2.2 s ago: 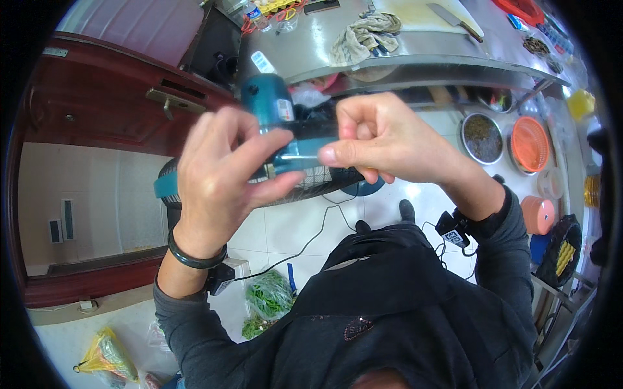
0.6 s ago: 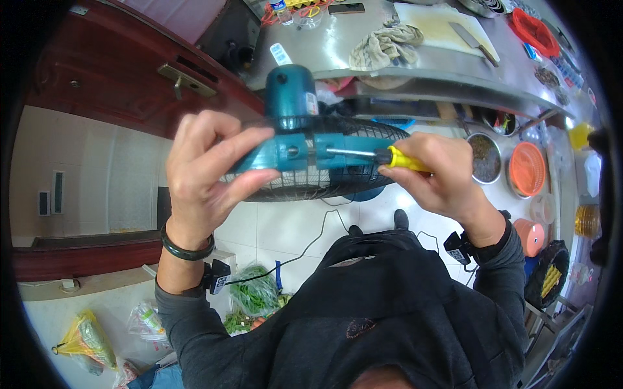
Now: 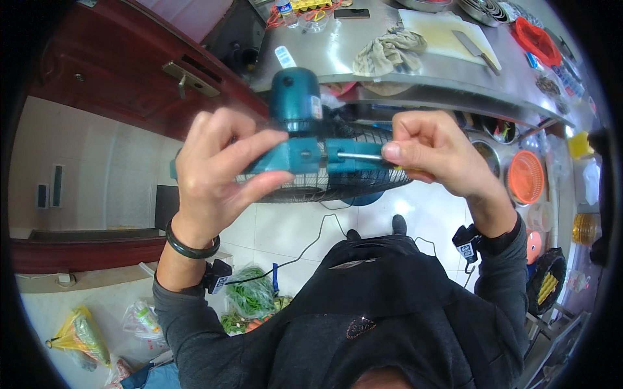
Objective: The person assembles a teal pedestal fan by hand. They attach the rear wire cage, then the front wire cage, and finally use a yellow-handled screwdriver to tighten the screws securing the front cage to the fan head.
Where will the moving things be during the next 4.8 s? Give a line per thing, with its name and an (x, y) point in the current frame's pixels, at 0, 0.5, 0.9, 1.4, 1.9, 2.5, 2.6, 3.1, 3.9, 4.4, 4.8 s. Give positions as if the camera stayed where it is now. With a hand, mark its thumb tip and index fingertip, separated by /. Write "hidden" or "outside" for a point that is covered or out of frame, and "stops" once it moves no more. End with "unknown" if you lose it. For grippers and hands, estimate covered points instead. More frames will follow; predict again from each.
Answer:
yellow-handled screwdriver: (380, 158) (380, 155) (398, 148) (400, 150) (400, 152) (397, 147) (391, 155) (384, 142) (393, 146) (401, 147) (396, 137)
teal pedestal fan: (304, 160) (305, 158) (307, 157) (307, 157) (307, 155) (367, 167) (346, 161) (299, 160) (295, 156) (297, 152) (298, 148)
left hand: (281, 176)/(270, 132) (287, 175)/(274, 131) (296, 174)/(280, 133) (295, 175)/(279, 133) (285, 170)/(275, 130) (341, 151)/(360, 134) (308, 160)/(321, 109) (190, 167)/(194, 136) (207, 169)/(198, 138) (212, 166)/(199, 139) (213, 166)/(199, 137)
right hand: (382, 150)/(409, 162) (387, 173)/(404, 166) (400, 153)/(413, 140) (387, 155)/(409, 139) (392, 166)/(413, 140) (404, 157)/(420, 134) (403, 165)/(414, 147) (390, 158)/(406, 145) (386, 159)/(413, 146) (399, 158)/(410, 137) (393, 155)/(398, 129)

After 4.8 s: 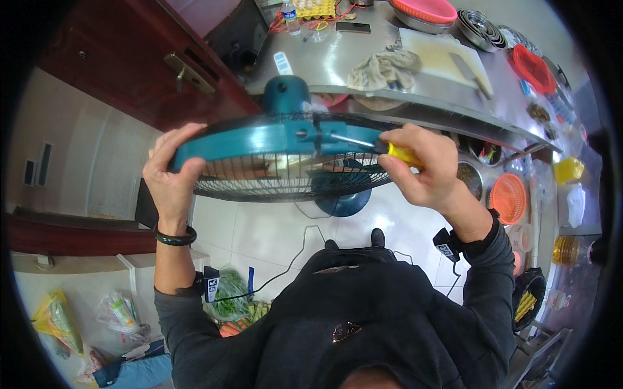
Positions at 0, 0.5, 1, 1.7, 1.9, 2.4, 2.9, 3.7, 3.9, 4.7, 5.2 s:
yellow-handled screwdriver: (384, 148) (380, 141) (381, 135) (397, 134) (391, 128) (371, 123) (372, 129) (378, 127) (391, 134) (388, 130) (387, 137)
left hand: (208, 158)/(197, 130) (208, 161)/(195, 131) (210, 161)/(194, 132) (205, 153)/(194, 128) (203, 151)/(192, 126) (199, 153)/(187, 127) (194, 158)/(184, 128) (199, 157)/(187, 128) (214, 161)/(196, 132) (220, 160)/(200, 132) (221, 166)/(198, 136)
right hand: (380, 164)/(387, 140) (370, 143)/(393, 136) (366, 147)/(404, 139) (392, 156)/(403, 131) (403, 140)/(395, 117) (379, 130)/(391, 124) (380, 137)/(402, 139) (391, 127)/(394, 135) (386, 151)/(395, 122) (376, 138)/(411, 136) (391, 153)/(390, 122)

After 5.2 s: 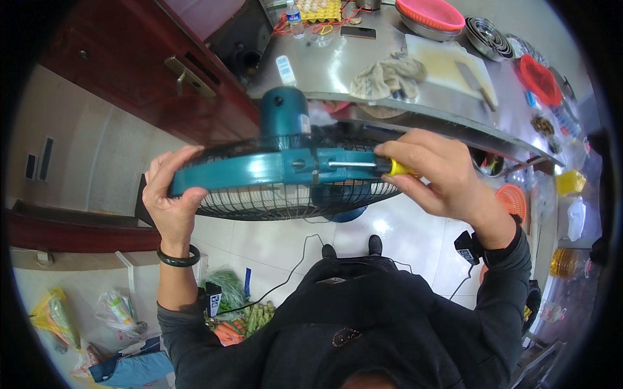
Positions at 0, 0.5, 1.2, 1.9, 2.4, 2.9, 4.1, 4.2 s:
yellow-handled screwdriver: (384, 165) (373, 167) (377, 172) (358, 168) (385, 171) (371, 194) (355, 192) (357, 192)
teal pedestal fan: (289, 173) (285, 173) (284, 177) (278, 178) (236, 191) (276, 187) (287, 180) (287, 179)
left hand: (213, 190)/(192, 153) (216, 192)/(193, 155) (220, 194)/(192, 157) (224, 191)/(194, 153) (334, 182)/(336, 174) (214, 203)/(194, 152) (204, 185)/(194, 156) (203, 186)/(194, 157)
right hand: (387, 181)/(388, 150) (377, 180)/(401, 177) (365, 184)/(397, 174) (362, 177)/(403, 185) (390, 177)/(400, 143) (381, 204)/(396, 192) (358, 204)/(381, 197) (360, 204)/(382, 198)

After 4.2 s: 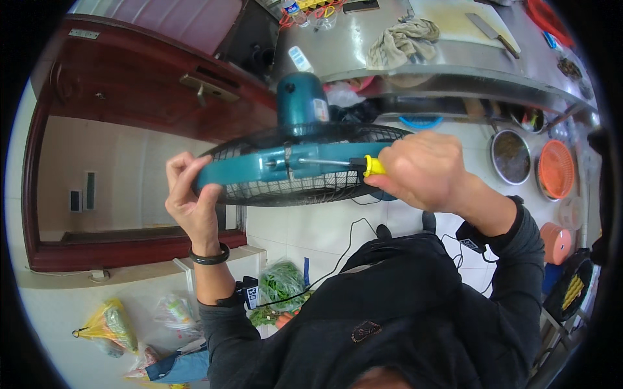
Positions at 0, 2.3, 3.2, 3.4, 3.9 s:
yellow-handled screwdriver: (360, 163) (386, 137) (367, 148) (358, 153) (369, 150)
teal pedestal fan: (300, 163) (287, 164) stops
left hand: (220, 183)/(208, 160) (250, 182)/(225, 162) (248, 181)/(225, 161) (246, 180)/(223, 160) (250, 183)/(228, 162)
right hand: (368, 176)/(389, 165) (376, 146)/(414, 146) (384, 151)/(354, 142) (349, 164)/(352, 127) (357, 160)/(369, 137)

